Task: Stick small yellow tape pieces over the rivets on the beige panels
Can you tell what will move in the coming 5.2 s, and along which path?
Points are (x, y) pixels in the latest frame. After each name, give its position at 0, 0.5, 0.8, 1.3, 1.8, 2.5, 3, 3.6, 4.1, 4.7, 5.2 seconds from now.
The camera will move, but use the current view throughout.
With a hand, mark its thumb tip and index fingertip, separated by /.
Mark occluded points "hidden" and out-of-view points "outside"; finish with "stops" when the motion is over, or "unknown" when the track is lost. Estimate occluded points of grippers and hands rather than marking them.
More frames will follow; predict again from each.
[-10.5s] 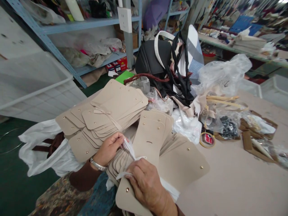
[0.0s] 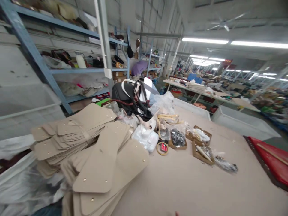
stack of beige riveted panels: (121, 174) (121, 174) (121, 174) (121, 174) (115, 176) (119, 171) (116, 172) (118, 176) (120, 176) (123, 180) (123, 184)
stack of beige riveted panels: (103, 157) (109, 156) (109, 157) (107, 151) (105, 152) (106, 153) (105, 153) (106, 152) (106, 147) stops

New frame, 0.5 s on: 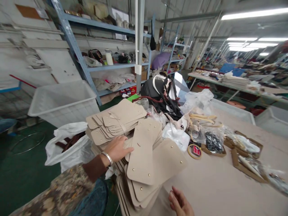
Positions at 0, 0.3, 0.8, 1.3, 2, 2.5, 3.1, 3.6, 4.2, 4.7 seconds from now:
stack of beige riveted panels: (160, 168) (160, 168) (160, 168) (154, 170) (155, 166) (154, 167) (156, 171) (158, 172) (159, 176) (162, 180)
stack of beige riveted panels: (141, 150) (140, 150) (137, 144) (136, 145) (138, 146) (137, 146) (137, 145) (141, 142) stops
left hand: (132, 147)/(128, 140) (140, 143)/(135, 138) (137, 140)/(138, 131) (139, 139)/(140, 131) (140, 138)/(141, 138) (140, 138)/(141, 138) (140, 138)/(140, 135) (142, 134)/(141, 130) (126, 175)/(125, 174) (131, 194)/(129, 198)
right hand: (172, 193)/(170, 190) (159, 182)/(159, 174) (143, 168)/(142, 162) (163, 179)/(160, 176) (161, 176)/(162, 174) (161, 171)/(158, 168) (166, 175)/(163, 176) (166, 175)/(163, 177) (165, 178)/(164, 176) (170, 183)/(170, 181)

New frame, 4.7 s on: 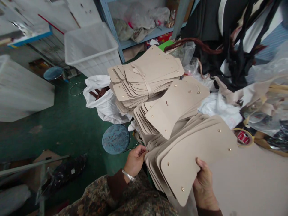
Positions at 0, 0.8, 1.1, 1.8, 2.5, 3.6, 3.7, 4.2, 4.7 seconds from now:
stack of beige riveted panels: (187, 155) (196, 165) (214, 175) outside outside outside outside outside outside
left hand: (149, 153)/(148, 155) (183, 154)/(173, 138) (189, 178)/(175, 145) outside outside outside outside outside outside
right hand: (195, 160)/(194, 157) (207, 171)/(202, 168) (222, 193)/(209, 180) outside outside unknown

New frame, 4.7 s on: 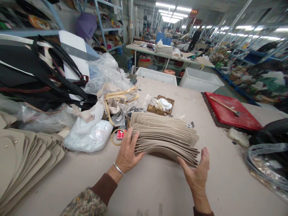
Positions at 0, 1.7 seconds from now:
stack of beige riveted panels: (165, 137) (159, 134)
stack of beige riveted panels: (22, 163) outside
left hand: (142, 150)/(139, 133) outside
right hand: (179, 157)/(203, 150) outside/(38, 182)

